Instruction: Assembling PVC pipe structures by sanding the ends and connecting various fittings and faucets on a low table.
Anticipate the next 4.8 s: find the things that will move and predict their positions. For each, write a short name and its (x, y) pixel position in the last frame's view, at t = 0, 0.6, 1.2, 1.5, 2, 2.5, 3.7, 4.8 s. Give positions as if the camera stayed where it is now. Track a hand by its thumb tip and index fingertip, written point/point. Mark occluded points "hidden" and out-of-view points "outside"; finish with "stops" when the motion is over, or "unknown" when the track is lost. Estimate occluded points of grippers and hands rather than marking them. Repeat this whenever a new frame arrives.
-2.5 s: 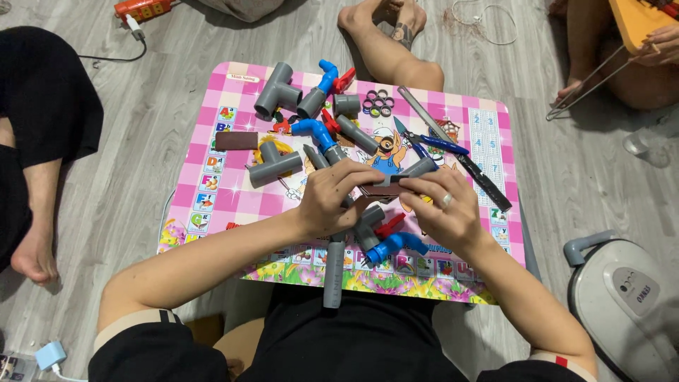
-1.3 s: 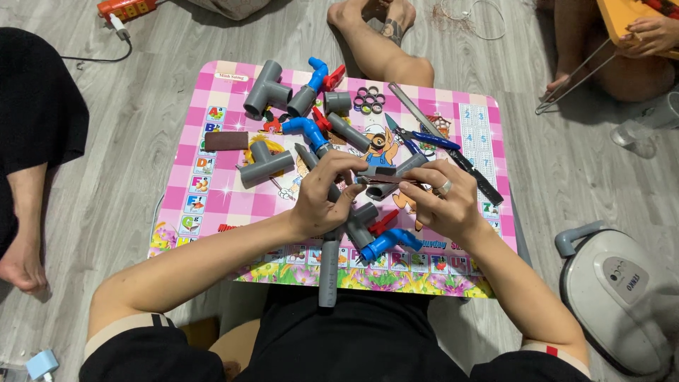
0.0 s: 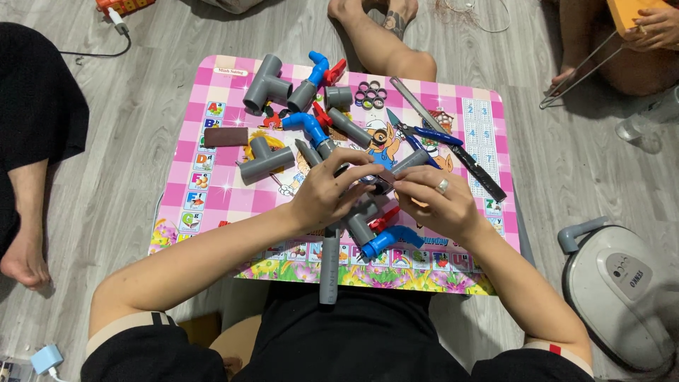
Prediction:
folded brown sandpaper: (390, 179) (413, 188) (413, 194) (411, 199) (412, 200) (408, 202) (399, 210) (387, 215)
small gray angle-cut pipe piece: (373, 176) (376, 185) (379, 190) (377, 192) (375, 194) (373, 189) (380, 183) (386, 183)
left hand: (372, 183)/(383, 166) (377, 192)/(385, 174) (382, 195)/(390, 184) (379, 196)/(389, 186) (379, 198)/(385, 189) (375, 194)/(378, 191) (387, 194)/(376, 202) (373, 193)/(396, 185)
right hand: (395, 187)/(390, 185) (393, 184)/(393, 176) (390, 187)/(389, 185) (387, 189)/(384, 188) (385, 190)/(383, 188) (386, 189)/(384, 191) (385, 197)/(386, 192) (392, 204)/(383, 200)

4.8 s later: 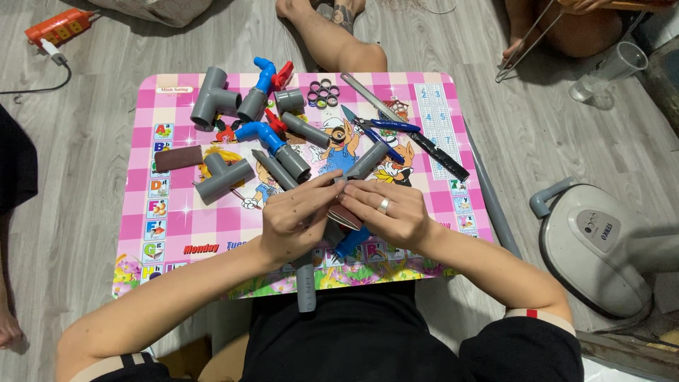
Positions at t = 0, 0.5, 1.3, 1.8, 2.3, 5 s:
folded brown sandpaper: (345, 215) (350, 219) (347, 222) (348, 210) (346, 215) (380, 168)
small gray angle-cut pipe piece: (338, 184) (343, 182) (343, 184) (338, 181) (338, 185) (324, 173)
left hand: (328, 195)/(348, 185) (337, 221)/(352, 193) (327, 206)/(354, 194) (322, 197)/(339, 189) (325, 210)/(343, 199) unknown
right hand: (348, 205)/(339, 201) (350, 202)/(344, 199) (355, 204)/(343, 202) (358, 201)/(343, 201) (348, 199)/(338, 202) (479, 248)/(485, 248)

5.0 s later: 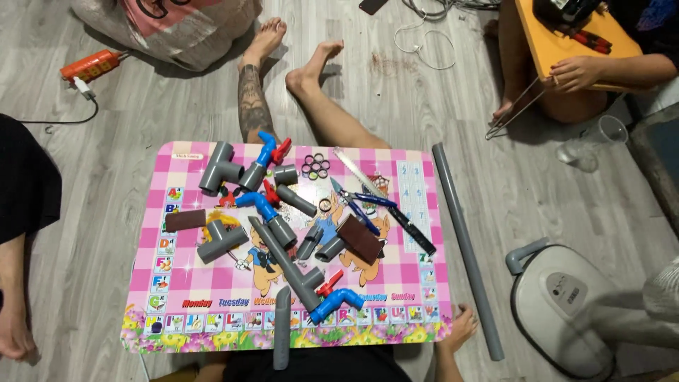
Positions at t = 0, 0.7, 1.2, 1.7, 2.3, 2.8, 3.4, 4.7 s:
folded brown sandpaper: (361, 239) (361, 239) (361, 239) (361, 239) (362, 236) (354, 229) (347, 229) (313, 233)
long gray angle-cut pipe: (282, 328) (282, 328) (282, 328) (282, 328) (283, 337) (265, 236) (256, 235) hidden
medium gray angle-cut pipe: (332, 248) (332, 248) (332, 248) (332, 248) (332, 248) (332, 248) (319, 249) (293, 243)
right hand: (454, 306)/(461, 306) (452, 315)/(467, 308) (448, 311)/(461, 306) (505, 271)/(495, 264) (343, 244)/(354, 223) (340, 233)/(353, 220) (339, 227)/(352, 223) (385, 213)/(392, 208)

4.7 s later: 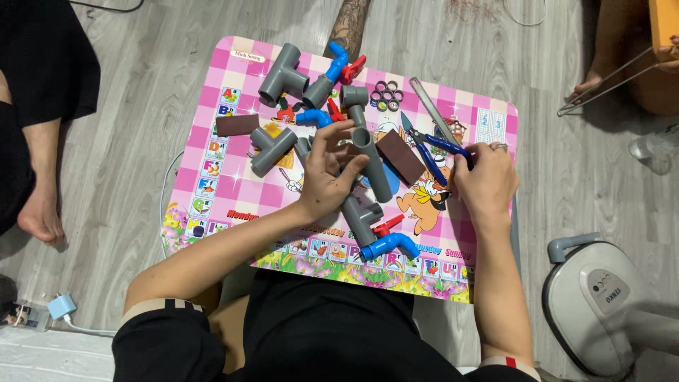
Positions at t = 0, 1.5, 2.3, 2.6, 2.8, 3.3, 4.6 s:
medium gray angle-cut pipe: (371, 164) (348, 125) (355, 123) (356, 125) (359, 131) (363, 144) (375, 167)
black-handled saw blade: (450, 136) (378, 145) (405, 129) (478, 104) (486, 124) (478, 149) (478, 149)
left hand: (364, 155)/(351, 121) (350, 140)/(343, 122) (347, 134)/(355, 114) (349, 133)/(362, 109) (354, 138)/(366, 114) (358, 149)/(370, 119) (380, 174)/(385, 150)
right hand: (459, 159)/(468, 155) (401, 181)/(395, 157) (417, 166)/(420, 141) (474, 140)/(483, 118) (480, 146)/(491, 128) (392, 170)/(401, 157) (422, 169)/(408, 130)

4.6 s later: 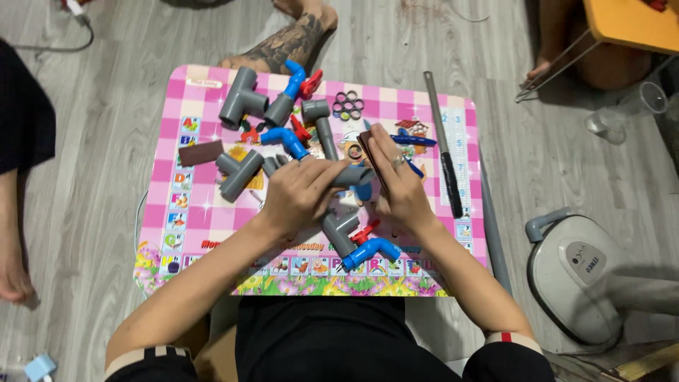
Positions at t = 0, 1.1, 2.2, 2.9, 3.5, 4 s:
folded brown sandpaper: (370, 155) (376, 180) stops
medium gray angle-cut pipe: (346, 176) (330, 165) (335, 173) (339, 177) stops
left hand: (346, 185)/(349, 161) (332, 171)/(332, 148) (339, 182)/(337, 159) (339, 184)/(339, 163) stops
right hand: (386, 173)/(367, 138) (393, 332)/(386, 332) (455, 369)/(446, 381) outside outside (403, 328)/(415, 336)

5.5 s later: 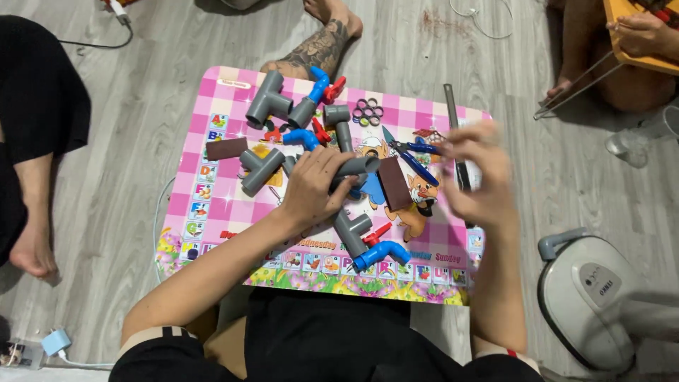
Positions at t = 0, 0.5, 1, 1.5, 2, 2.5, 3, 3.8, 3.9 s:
folded brown sandpaper: (394, 184) (398, 183) (385, 189) (377, 199) (381, 206) (377, 212) (381, 205) (400, 169) (400, 167)
medium gray angle-cut pipe: (352, 168) (352, 165) (358, 180) (355, 191) (359, 186) (351, 190) (356, 195) (353, 175) (353, 176)
left hand: (359, 177)/(357, 155) (358, 173)/(356, 150) (364, 189)/(366, 165) (361, 199)/(365, 174) (365, 193)/(366, 173) (358, 200)/(366, 175) (361, 205)/(366, 179) (355, 183)/(361, 154) (354, 183)/(362, 155)
right hand: (439, 174)/(451, 169) (394, 205)/(403, 170) (362, 220)/(371, 161) (359, 234)/(361, 168) (369, 228)/(364, 167) (364, 237)/(361, 173) (369, 236)/(366, 174) (388, 199)/(402, 140) (389, 201)/(406, 147)

